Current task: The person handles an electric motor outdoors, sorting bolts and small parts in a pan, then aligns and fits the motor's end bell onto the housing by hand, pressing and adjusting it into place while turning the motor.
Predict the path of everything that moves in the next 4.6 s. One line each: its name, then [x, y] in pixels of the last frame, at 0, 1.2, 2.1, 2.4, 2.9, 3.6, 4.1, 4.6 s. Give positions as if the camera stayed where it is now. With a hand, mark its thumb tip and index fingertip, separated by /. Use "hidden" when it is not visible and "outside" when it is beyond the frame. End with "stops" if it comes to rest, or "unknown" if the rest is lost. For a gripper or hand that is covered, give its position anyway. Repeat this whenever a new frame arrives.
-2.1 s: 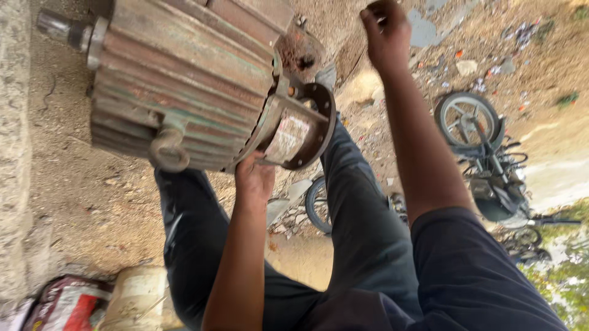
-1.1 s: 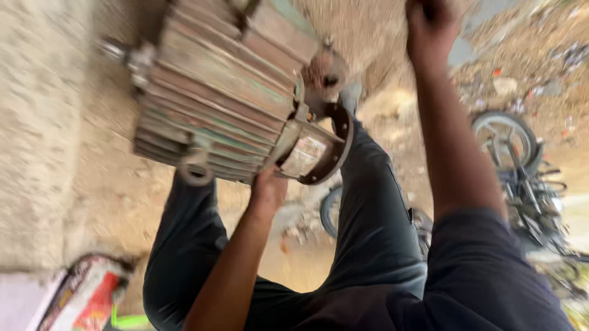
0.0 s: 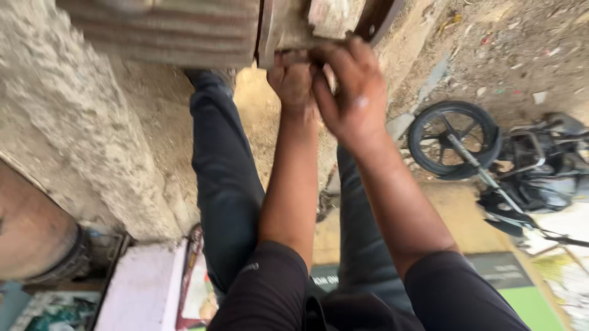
flanged motor end bell: [327, 20] [314, 41] [308, 44] [305, 47] [330, 45] [344, 47] [342, 43] [350, 43]
rusty bolt: hidden [285, 62] [285, 60] hidden hidden hidden [298, 59] hidden
left hand: [291, 47]/[298, 35] [278, 53]/[287, 71] [268, 46]/[295, 37] [270, 47]/[302, 34] [286, 49]/[323, 33] [301, 56]/[321, 60] [291, 45]/[319, 44] [294, 45]/[322, 36]
right hand: [319, 71]/[319, 52] [293, 71]/[295, 59] [296, 56]/[293, 69] [295, 65]/[290, 72] [300, 64]/[291, 75] [308, 58]/[301, 77] [310, 54]/[297, 75] [311, 54]/[301, 71]

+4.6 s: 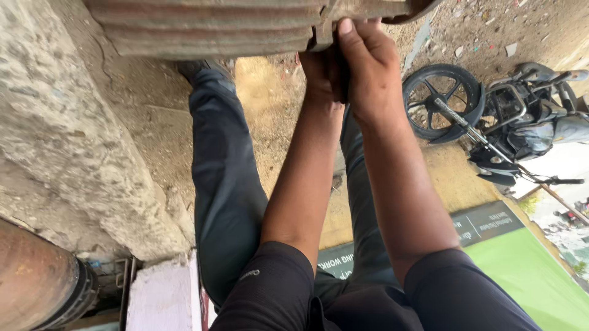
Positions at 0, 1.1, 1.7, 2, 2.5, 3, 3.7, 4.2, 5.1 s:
flanged motor end bell: [373, 9] outside outside outside outside outside outside outside outside
left hand: [309, 20]/[340, 5] [318, 8]/[366, 3] [315, 13]/[344, 3] [320, 8]/[352, 12] outside/[357, 1] outside/[355, 9] outside outside/[362, 10] outside
right hand: [350, 25]/[335, 47] [351, 21]/[336, 43] [355, 14]/[336, 36] [354, 21]/[337, 39] [359, 13]/[341, 30] [363, 9]/[347, 38] [362, 13]/[344, 27] [359, 13]/[342, 28] [358, 5]/[344, 23]

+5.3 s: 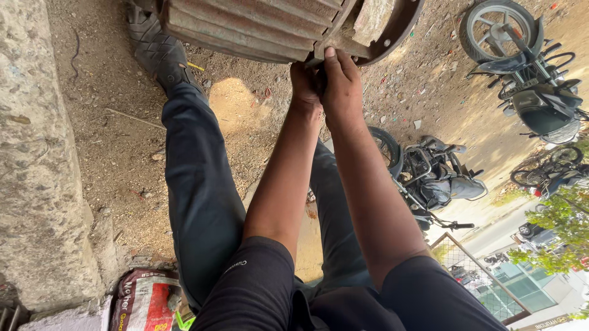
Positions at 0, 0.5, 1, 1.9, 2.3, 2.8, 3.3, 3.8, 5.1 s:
rusty green finned electric motor: [248, 25] [248, 25] [248, 25] outside outside outside outside outside outside
flanged motor end bell: [368, 26] [360, 19] outside [333, 13] [339, 15] [335, 14] [343, 17] [349, 11] [309, 11]
rusty bolt: hidden [319, 56] hidden hidden hidden hidden [311, 64] [312, 65] hidden
left hand: [309, 37]/[324, 35] [303, 27]/[329, 13] [245, 69]/[235, 55] [253, 56]/outside [256, 52]/outside [255, 45]/outside [298, 91]/[298, 84] [303, 79]/[305, 76] [276, 58]/[185, 58]
right hand: [332, 51]/[319, 58] [391, 32]/[391, 29] [370, 4]/[356, 8] [362, 5]/[349, 22] [363, 9]/[355, 21] [360, 14]/[354, 23] [364, 19]/[357, 23] [371, 13]/[364, 19] [331, 27]/[328, 34]

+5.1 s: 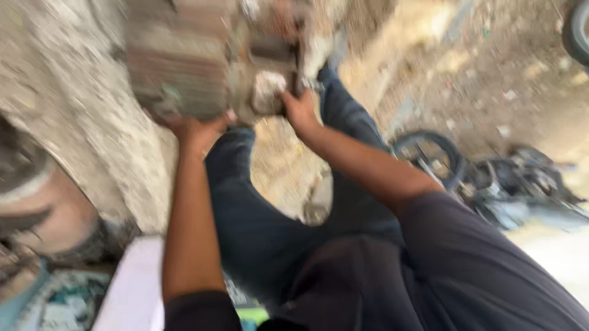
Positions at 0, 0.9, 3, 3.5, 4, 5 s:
rusty green finned electric motor: [179, 60] [182, 57] [176, 34] stops
flanged motor end bell: [267, 78] [282, 75] [282, 86] [277, 83] stops
left hand: [233, 116]/[191, 112] [246, 113]/[179, 102] [260, 129]/[303, 108] [256, 128]/[298, 108] [256, 123]/[299, 104] [254, 119]/[300, 103]

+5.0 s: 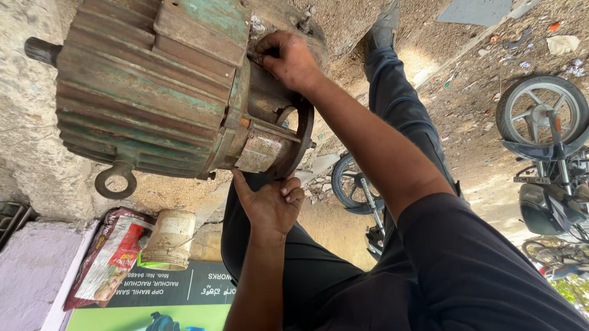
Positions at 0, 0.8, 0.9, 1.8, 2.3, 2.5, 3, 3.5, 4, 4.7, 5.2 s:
rusty bolt: [257, 57] [244, 59] stops
left hand: [230, 169]/[287, 162] [226, 171]/[284, 168] [226, 170]/[285, 166] [225, 173]/[288, 174] [225, 172]/[288, 171] [225, 171]/[289, 171] [224, 171]/[286, 174] [226, 168]/[287, 168] stops
right hand: [263, 59]/[258, 51] [249, 69]/[250, 64] [247, 66]/[248, 65] [243, 65]/[246, 63] [245, 57]/[250, 70] [241, 58]/[246, 67] [245, 55]/[246, 71] [243, 57]/[246, 64] [241, 60]/[245, 65] [244, 62]/[247, 65] [248, 56]/[246, 65]

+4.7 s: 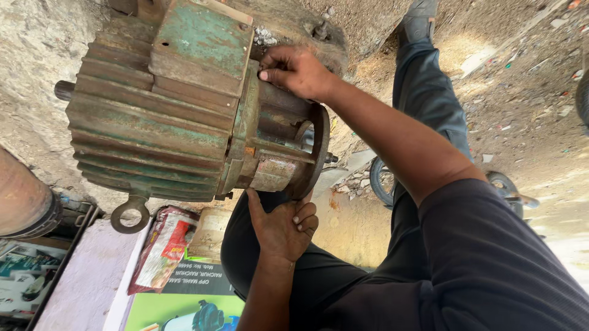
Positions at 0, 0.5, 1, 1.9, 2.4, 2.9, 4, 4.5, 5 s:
flanged motor end bell: [278, 143] [278, 144] [279, 143] [279, 143] [281, 143] [282, 143] [281, 144] [290, 139] [296, 140]
rusty bolt: [261, 70] [263, 72] [264, 70] [263, 68] [264, 69] [265, 68] [268, 60] hidden hidden
left hand: [245, 188]/[307, 180] [245, 189]/[310, 182] [246, 189]/[310, 183] [248, 190]/[308, 185] [248, 188]/[309, 185] [250, 189]/[308, 182] [252, 186]/[306, 181] [258, 190]/[312, 176] [272, 190]/[315, 167]
right hand: [262, 74]/[266, 76] [265, 67]/[265, 75] [272, 80]/[270, 66] [269, 71]/[269, 71] [272, 71]/[272, 69] [268, 71]/[268, 75] [286, 45]/[288, 40] unknown

